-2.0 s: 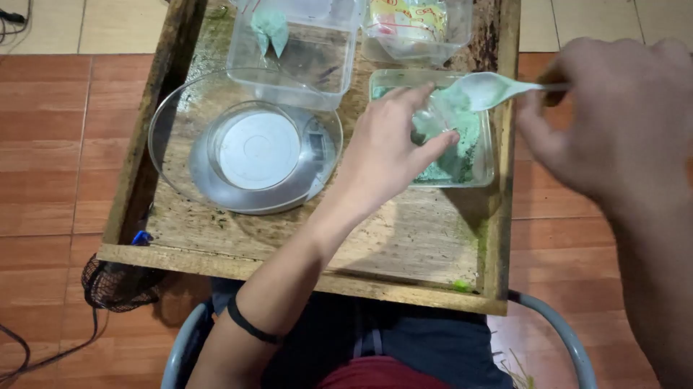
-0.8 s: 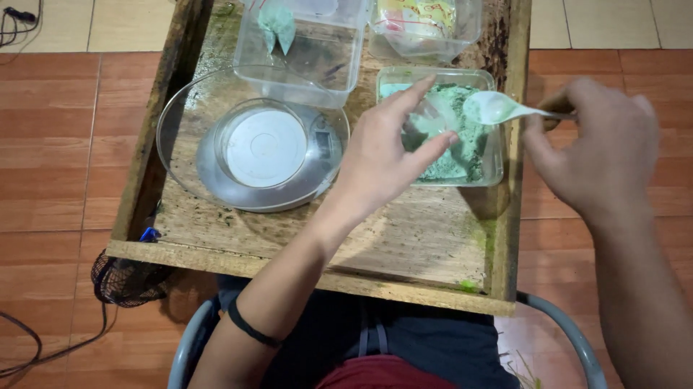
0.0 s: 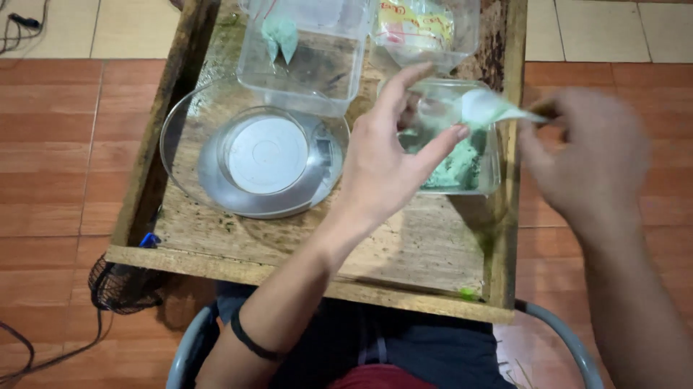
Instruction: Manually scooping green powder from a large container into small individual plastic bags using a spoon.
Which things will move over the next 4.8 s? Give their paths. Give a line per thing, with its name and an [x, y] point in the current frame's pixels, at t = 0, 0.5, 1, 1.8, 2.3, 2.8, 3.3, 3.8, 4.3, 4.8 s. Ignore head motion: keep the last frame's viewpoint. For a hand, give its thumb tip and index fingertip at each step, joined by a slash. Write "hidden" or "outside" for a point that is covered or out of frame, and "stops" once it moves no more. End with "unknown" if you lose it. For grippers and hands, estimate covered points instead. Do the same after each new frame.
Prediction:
white plastic spoon: [507, 110] [487, 135] [461, 126] stops
small clear zip bag with green powder: [435, 111] [440, 108] [459, 126] [438, 137] [437, 142] [444, 134] [459, 115] [447, 133] [432, 156] [359, 109]
left hand: [465, 132]/[432, 66] [474, 108]/[432, 54] [451, 171]/[436, 144] [437, 167]/[432, 139] [461, 185]/[442, 163] [456, 181]/[443, 160] [424, 161]/[434, 157] [435, 168]/[424, 141] [440, 191]/[427, 140] [339, 82]/[342, 88]
right hand: [523, 119]/[531, 119] [480, 139]/[498, 118] [446, 151]/[454, 127] [451, 132]/[454, 143] [466, 103]/[467, 106] [476, 91]/[479, 89] [480, 119]/[481, 78] [431, 172]/[451, 152] [439, 142]/[441, 138] [480, 102]/[473, 107]

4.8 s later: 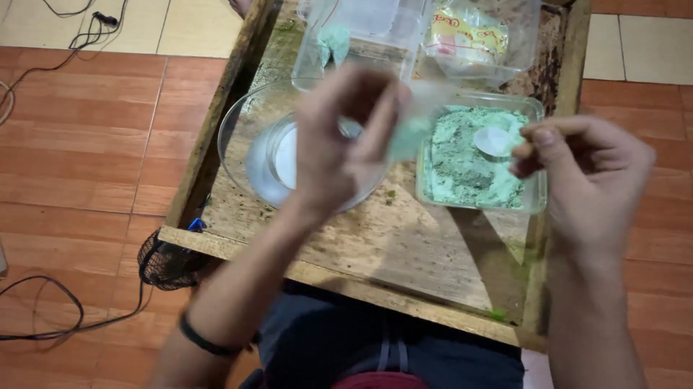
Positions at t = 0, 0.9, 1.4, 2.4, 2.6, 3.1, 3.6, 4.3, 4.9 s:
small clear zip bag with green powder: [414, 121] [332, 52] hidden hidden [324, 45] stops
small empty clear zip bag: hidden hidden hidden hidden hidden hidden hidden [404, 214] [395, 182]
left hand: [396, 94]/[399, 100] [340, 13]/[326, 22] [347, 56]/[343, 61] [343, 66]/[345, 75] [277, 111]/[302, 108] [250, 203]/[230, 188] [258, 209]/[247, 195] [377, 197]/[391, 177] [382, 204]/[377, 209]
right hand: [535, 122]/[527, 126] [463, 204]/[460, 207] [466, 208]/[462, 217] [486, 51]/[475, 67] [487, 43]/[472, 52] [453, 57]/[464, 35] [451, 48]/[458, 48] [410, 192]/[420, 153] [385, 199]/[399, 189]

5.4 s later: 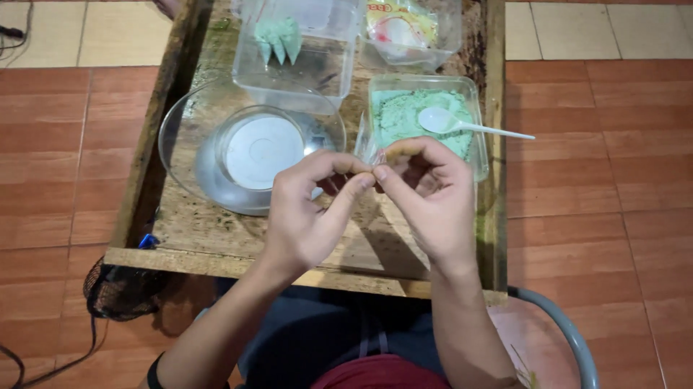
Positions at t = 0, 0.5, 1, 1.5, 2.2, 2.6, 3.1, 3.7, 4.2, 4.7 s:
small empty clear zip bag: [369, 149] [361, 149] [356, 142] [361, 156] [357, 165] [404, 173] [383, 171] [372, 191] [365, 179] [359, 178]
left hand: [371, 173]/[370, 173] [364, 180]/[362, 184] [359, 173]/[356, 181] [358, 176]/[350, 191] [365, 194]/[356, 193] [358, 184]/[339, 158] [337, 172]/[337, 178] [379, 198]/[362, 169] [368, 190]/[350, 156] [323, 171]/[310, 178]
right hand: [375, 166]/[383, 152] [378, 164]/[378, 154] [368, 179]/[363, 174] [365, 174]/[358, 201] [373, 174]/[364, 158] [409, 159]/[397, 149] [411, 168]/[418, 146] [373, 177]/[385, 152] [359, 189]/[364, 185] [398, 174]/[405, 182]

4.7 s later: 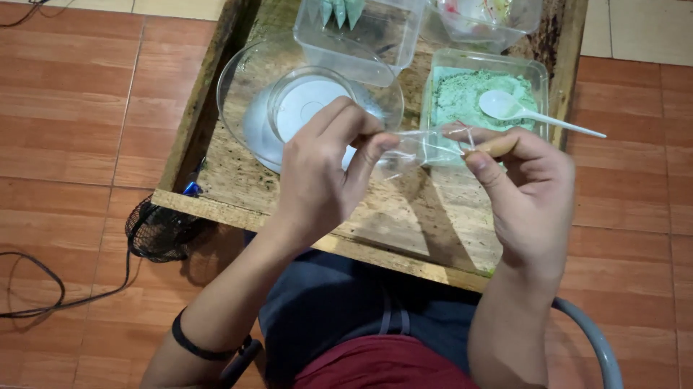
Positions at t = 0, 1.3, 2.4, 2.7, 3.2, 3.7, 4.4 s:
white plastic spoon: [533, 116] [533, 116] [533, 116] [533, 116] [533, 116] [529, 114] [485, 73]
small empty clear zip bag: [426, 149] [438, 144] [408, 187] [407, 190] [421, 187] [420, 181] [415, 176]
left hand: [393, 135]/[374, 143] [401, 147]/[399, 153] [430, 209]/[441, 194] [427, 209]/[430, 196] [439, 190]/[441, 188] [443, 197]/[440, 173] [435, 196]/[437, 168]
right hand: [467, 150]/[472, 160] [488, 142]/[486, 158] [446, 201]/[432, 206] [451, 202]/[435, 209] [454, 200]/[439, 202] [540, 126]/[554, 111] [507, 89]/[489, 80]

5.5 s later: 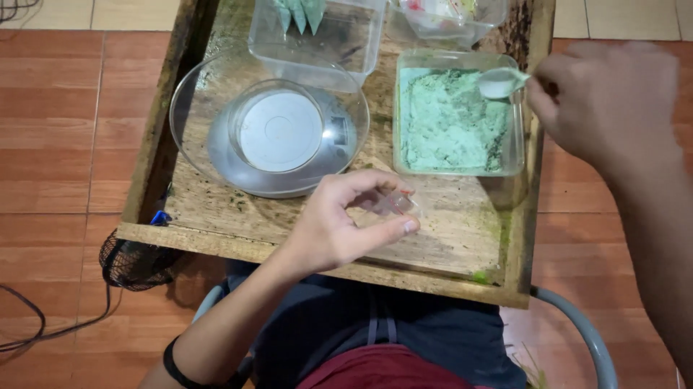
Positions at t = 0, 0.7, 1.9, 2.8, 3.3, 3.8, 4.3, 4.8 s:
white plastic spoon: [516, 81] [532, 90] [487, 78] [494, 78] [493, 60] [473, 82] [448, 63] [429, 82]
small empty clear zip bag: [392, 203] [394, 206] [386, 205] [388, 214] [384, 209] [386, 210] [375, 204] [379, 209]
left hand: [414, 226]/[415, 198] [415, 227]/[415, 202] [409, 225]/[411, 204] [412, 234]/[411, 210] [407, 226]/[408, 205] [410, 229]/[409, 208] [399, 224]/[400, 198] [403, 230]/[404, 206]
right hand: [535, 75]/[548, 87] [553, 77]/[576, 104] [482, 82]/[496, 90] [518, 67]/[533, 93] [513, 41]/[531, 70] [492, 73]/[496, 96] [461, 41]/[472, 66] [450, 69]/[445, 82]

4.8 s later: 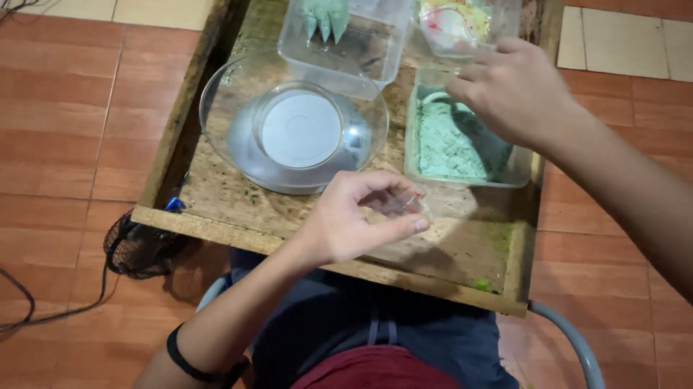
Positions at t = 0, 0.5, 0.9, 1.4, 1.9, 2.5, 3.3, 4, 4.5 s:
white plastic spoon: [446, 95] [486, 79] [437, 95] [503, 121] [465, 138] [482, 153] [458, 148] [529, 105] [504, 137]
small empty clear zip bag: [402, 204] [403, 200] [404, 203] [406, 202] [406, 204] [406, 202] [408, 203] [425, 198] [450, 183]
left hand: [425, 225]/[425, 204] [426, 219]/[424, 203] [428, 225]/[423, 204] [428, 224]/[425, 203] [430, 225]/[427, 202] [428, 225]/[424, 203] [430, 226]/[426, 204] [444, 219]/[443, 187] [473, 203]/[467, 169]
right hand: [467, 84]/[461, 95] [541, 67]/[515, 69] [450, 88]/[454, 92] [527, 115]/[516, 120] [488, 148]/[467, 138] [507, 161]/[484, 151] [479, 149]/[459, 147] [561, 106]/[538, 97] [543, 140]/[513, 136]

